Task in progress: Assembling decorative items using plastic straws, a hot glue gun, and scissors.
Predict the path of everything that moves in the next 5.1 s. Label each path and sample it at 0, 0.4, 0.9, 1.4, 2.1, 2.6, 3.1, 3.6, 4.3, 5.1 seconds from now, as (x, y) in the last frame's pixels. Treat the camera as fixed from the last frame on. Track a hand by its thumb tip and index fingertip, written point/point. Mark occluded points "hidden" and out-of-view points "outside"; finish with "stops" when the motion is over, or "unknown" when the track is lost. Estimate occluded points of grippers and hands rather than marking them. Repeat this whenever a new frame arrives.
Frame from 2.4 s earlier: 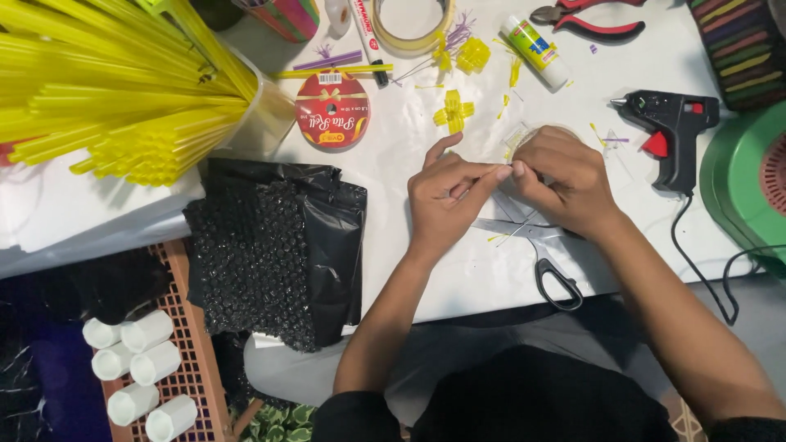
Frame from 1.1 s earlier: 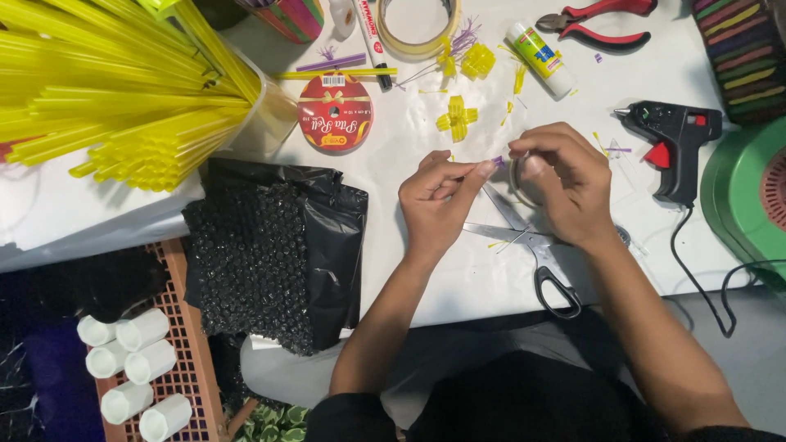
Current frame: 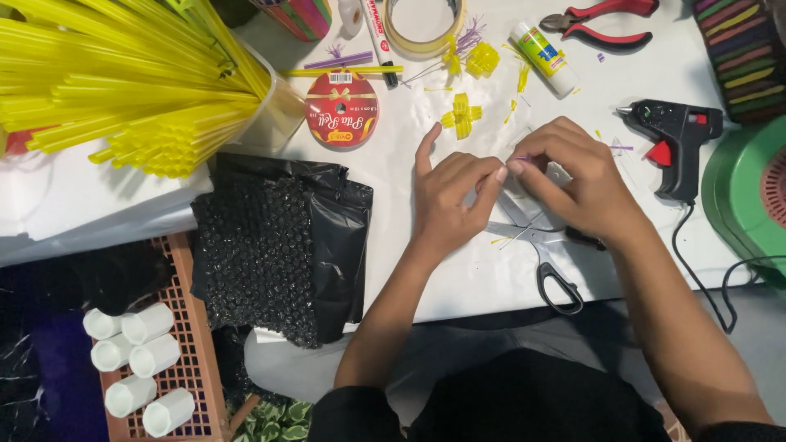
short purple straw piece: (517, 158) (500, 164) (508, 159) (508, 160) (510, 163) (511, 168) (532, 131) (494, 146) (474, 138) (443, 133)
black-handled scissors: (537, 237) (537, 237) (537, 237) (537, 237) (537, 237) (537, 237) (537, 237) (537, 237) (537, 237) (580, 230)
left hand: (504, 170)/(505, 172) (497, 171)/(499, 183) (501, 170)/(505, 157) (498, 166)/(511, 157) (499, 173)/(509, 162) (502, 176)/(508, 167) (485, 171)/(497, 146) (494, 162)/(484, 145) (471, 155)/(479, 146) (447, 150)/(447, 139)
right hand: (512, 159)/(512, 160) (505, 156)/(505, 155) (515, 150)/(520, 151) (510, 160)/(513, 159) (513, 158)/(518, 158) (516, 160)/(520, 162) (539, 130)/(544, 131) (548, 191)/(549, 168) (556, 280)/(590, 235) (624, 262)/(608, 239)

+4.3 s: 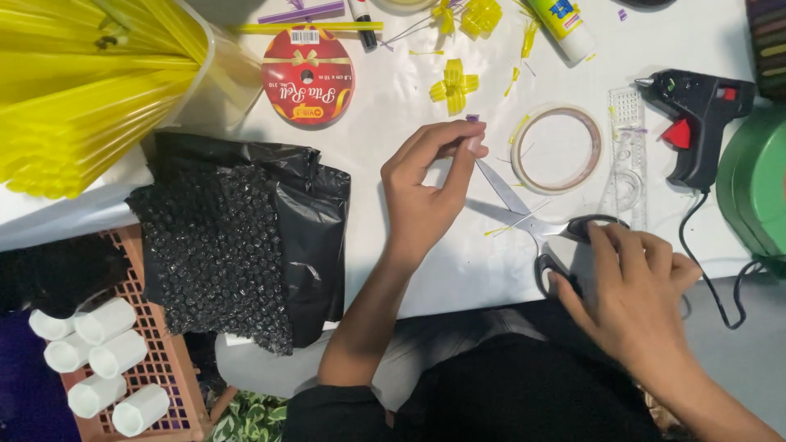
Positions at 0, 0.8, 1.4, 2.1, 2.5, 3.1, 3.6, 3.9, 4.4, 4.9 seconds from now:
short purple straw piece: (473, 120) (435, 116) (499, 155) (556, 218) (556, 223) (510, 195) (542, 223) (546, 224) (550, 230) (550, 234)
black-handled scissors: (540, 230) (584, 222) (707, 205) (703, 161) (710, 162) (562, 301) (560, 298) (560, 291) (568, 297) (571, 300)
left hand: (468, 142)/(479, 131) (440, 137)/(440, 123) (498, 176)/(499, 170) (552, 241)/(541, 219) (547, 242)/(545, 246) (502, 212)/(499, 229) (538, 242)/(530, 253) (542, 245)/(536, 251) (543, 249)/(542, 253) (544, 253)/(537, 257)
right hand: (554, 274)/(594, 227) (628, 255)/(611, 228) (615, 291)/(645, 264) (565, 204)/(615, 184) (559, 204)/(624, 205) (582, 361)/(556, 356) (579, 365)/(550, 370) (578, 363)/(549, 367) (580, 365)/(556, 366) (573, 360)/(561, 361)

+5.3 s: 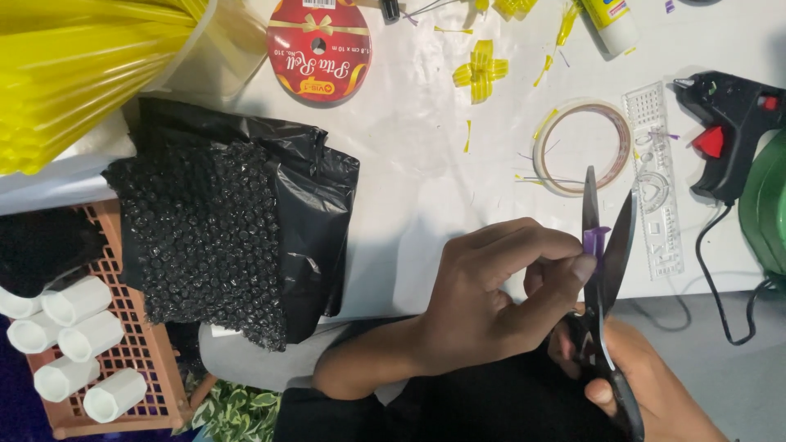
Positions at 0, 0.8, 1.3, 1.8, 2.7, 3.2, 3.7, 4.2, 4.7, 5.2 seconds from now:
short purple straw piece: (594, 247) (575, 256) (574, 259) (574, 261) (576, 264) (576, 263) (575, 256) (576, 254) (592, 276) (600, 253)
black-handled scissors: (596, 313) (581, 319) (585, 321) (586, 322) (585, 322) (586, 322) (586, 330) (587, 325) (745, 311) (729, 290)
left hand: (587, 264)/(574, 272) (557, 241)/(554, 248) (562, 245)/(556, 252) (563, 246)/(560, 251) (563, 248)/(558, 252) (565, 247)/(558, 255) (557, 241)/(553, 248) (559, 242)/(551, 245) (575, 256)/(574, 258) (590, 264)/(583, 259)
right hand: (597, 380)/(573, 373) (584, 384)/(565, 378) (582, 378)/(565, 374) (580, 375)/(562, 371) (576, 374)/(568, 378) (578, 374)/(568, 373) (588, 393)/(558, 384) (597, 393)/(560, 374) (608, 331)/(661, 290) (585, 278)/(646, 269)

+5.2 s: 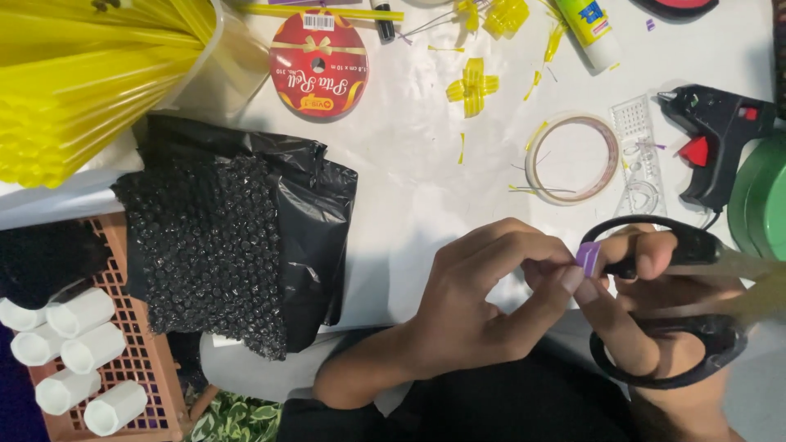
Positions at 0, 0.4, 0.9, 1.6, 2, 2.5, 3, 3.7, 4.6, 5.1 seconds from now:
short purple straw piece: (587, 260) (563, 249) (574, 250) (580, 250) (583, 252) (582, 252) (580, 255) (576, 260) (568, 276) (570, 278)
black-handled scissors: (712, 295) (600, 297) (579, 330) (579, 323) (584, 321) (585, 323) (585, 323) (584, 327) stops
left hand: (575, 270)/(569, 266) (552, 256)/(543, 264) (559, 259)/(554, 265) (568, 265)/(556, 267) (570, 267)/(560, 271) (569, 268)/(561, 274) (565, 267)/(556, 276) (567, 273)/(557, 276) (558, 269)/(549, 279) (558, 272)/(549, 281)
right hand: (576, 286)/(633, 276) (569, 372)/(560, 343) (590, 417)/(540, 346) (574, 395)/(498, 345) (582, 394)/(554, 385) (583, 391)/(531, 360) (582, 384)/(566, 382) (581, 379)/(580, 386) stops

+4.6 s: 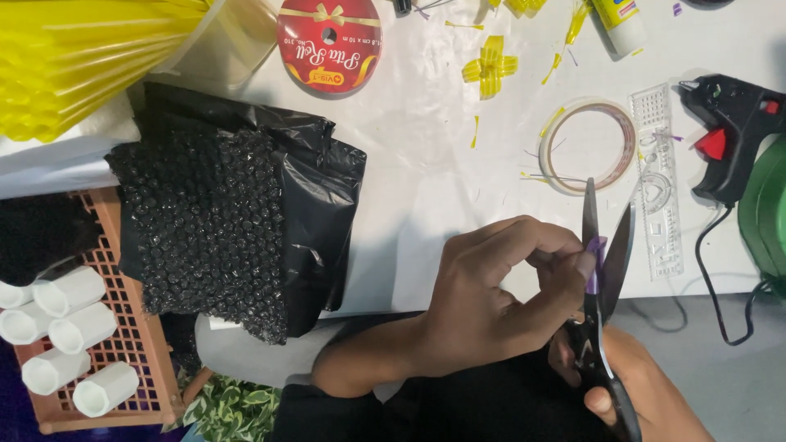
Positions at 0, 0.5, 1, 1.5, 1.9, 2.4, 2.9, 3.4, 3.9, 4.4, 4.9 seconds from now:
short purple straw piece: (594, 264) (597, 267) (592, 267) (595, 267) (600, 253) (600, 242) (604, 240) (605, 237) (608, 236) (605, 234) (613, 245)
left hand: (584, 257)/(574, 267) (584, 260)/(575, 269) (584, 263)/(576, 269) (585, 262)/(578, 266) (594, 263)/(583, 262) (587, 255)/(576, 263) (588, 253)/(574, 256) (590, 252)/(575, 257) (592, 252)/(579, 253) (590, 249)/(581, 256) (595, 264)/(590, 261)
right hand: (589, 380)/(584, 381) (589, 376)/(586, 381) (586, 376)/(567, 378) (585, 369)/(563, 377) (591, 367)/(569, 371) (598, 383)/(573, 380) (594, 382)/(571, 381) (598, 381)/(569, 376) (596, 376)/(579, 380) (598, 376)/(566, 371) (602, 385)/(571, 376)

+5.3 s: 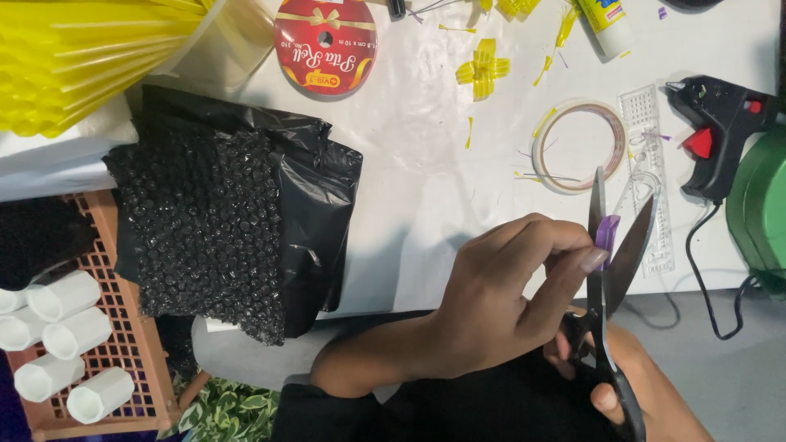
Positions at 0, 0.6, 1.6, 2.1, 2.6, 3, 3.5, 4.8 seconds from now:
short purple straw piece: (607, 239) (597, 245) (624, 266) (627, 265) (614, 255) (598, 235) (593, 226) (614, 232)
black-handled scissors: (598, 317) (706, 330) (741, 304) (736, 305) (725, 299) (619, 298) (579, 320) (594, 303)
left hand: (589, 257)/(585, 254) (578, 260)/(574, 268) (605, 276)/(606, 266) (613, 271)/(608, 264) (599, 266)/(593, 260) (566, 244)/(570, 238) (576, 245)/(568, 242) (593, 253)/(583, 258)
right hand: (598, 375)/(567, 370) (600, 343)/(624, 316) (609, 286)/(680, 278) (679, 293)/(693, 261) (598, 269)/(649, 278) (551, 354)/(565, 333) (578, 391)/(540, 369) (582, 371)/(557, 356)

